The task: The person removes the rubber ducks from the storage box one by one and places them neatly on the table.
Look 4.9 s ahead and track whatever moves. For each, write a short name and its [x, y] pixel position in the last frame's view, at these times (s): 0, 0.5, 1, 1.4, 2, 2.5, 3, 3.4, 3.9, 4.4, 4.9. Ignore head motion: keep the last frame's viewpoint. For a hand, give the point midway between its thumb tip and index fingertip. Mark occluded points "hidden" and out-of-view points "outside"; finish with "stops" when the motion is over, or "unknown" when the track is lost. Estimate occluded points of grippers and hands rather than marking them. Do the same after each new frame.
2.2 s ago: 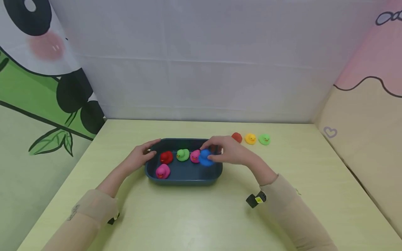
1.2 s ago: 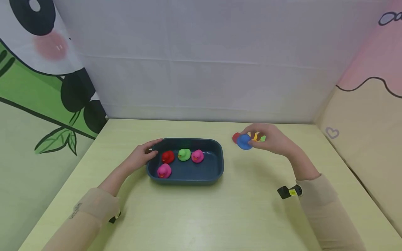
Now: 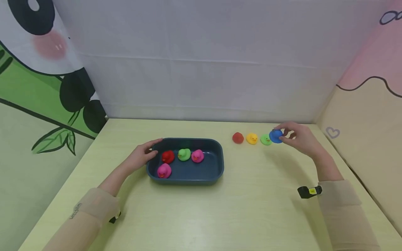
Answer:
blue rubber duck: [276, 136] [282, 138] stops

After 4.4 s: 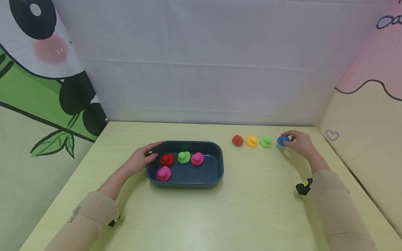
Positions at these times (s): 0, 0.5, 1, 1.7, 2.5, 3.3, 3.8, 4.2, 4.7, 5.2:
right hand: [276, 139] [276, 141] [276, 142] [277, 141] [274, 134] [262, 130] [253, 129] [242, 133] [229, 139] [215, 147]

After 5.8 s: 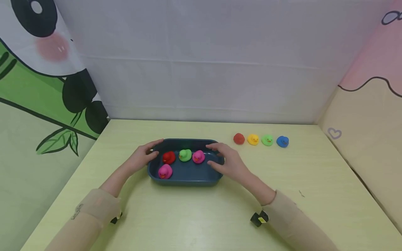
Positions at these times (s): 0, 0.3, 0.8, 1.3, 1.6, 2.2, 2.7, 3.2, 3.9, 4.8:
pink rubber duck: [199, 157] [199, 157] [199, 157] [198, 157] [198, 158] [199, 160] [198, 159] [198, 159] [205, 155] [224, 151]
right hand: [202, 155] [197, 157] [194, 155] [192, 156] [192, 157] [192, 160] [191, 159] [190, 159] [199, 155] [219, 151]

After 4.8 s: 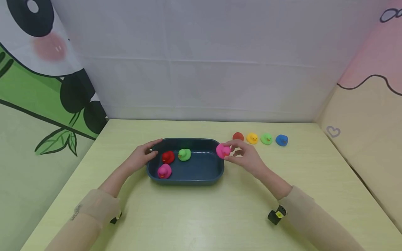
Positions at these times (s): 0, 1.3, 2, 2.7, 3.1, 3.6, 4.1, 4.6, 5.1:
pink rubber duck: [223, 151] [241, 150] stops
right hand: [218, 151] [235, 149] [234, 151] [234, 151] [235, 150] [230, 148] [221, 142] [207, 143] [190, 146]

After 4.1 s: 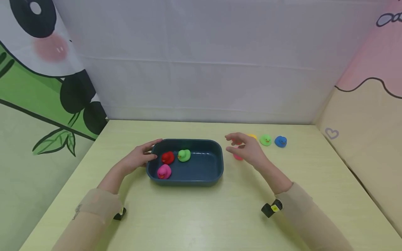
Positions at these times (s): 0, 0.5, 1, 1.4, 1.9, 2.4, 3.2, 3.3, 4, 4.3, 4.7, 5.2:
green rubber duck: [184, 155] [184, 155] [184, 155] [184, 155] [184, 155] [184, 156] [185, 161] [185, 162] [184, 163] [184, 160] [188, 161] [194, 157]
right hand: [221, 143] [207, 143] [190, 147] [180, 147] [176, 150] [175, 155] [177, 162] [177, 162] [176, 162] [177, 160] [181, 159] [188, 156]

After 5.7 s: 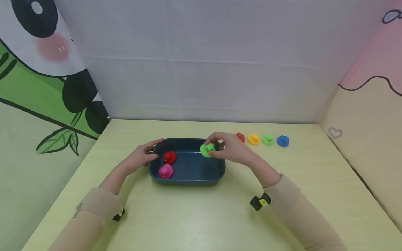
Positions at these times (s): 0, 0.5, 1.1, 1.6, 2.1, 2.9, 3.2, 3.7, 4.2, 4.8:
green rubber duck: [207, 150] [227, 140] [246, 140] [254, 142] [258, 147] [257, 151] [257, 155] stops
right hand: [203, 150] [221, 141] [241, 140] [249, 144] [253, 148] [251, 152] [251, 155] [252, 155] [252, 150] [244, 143]

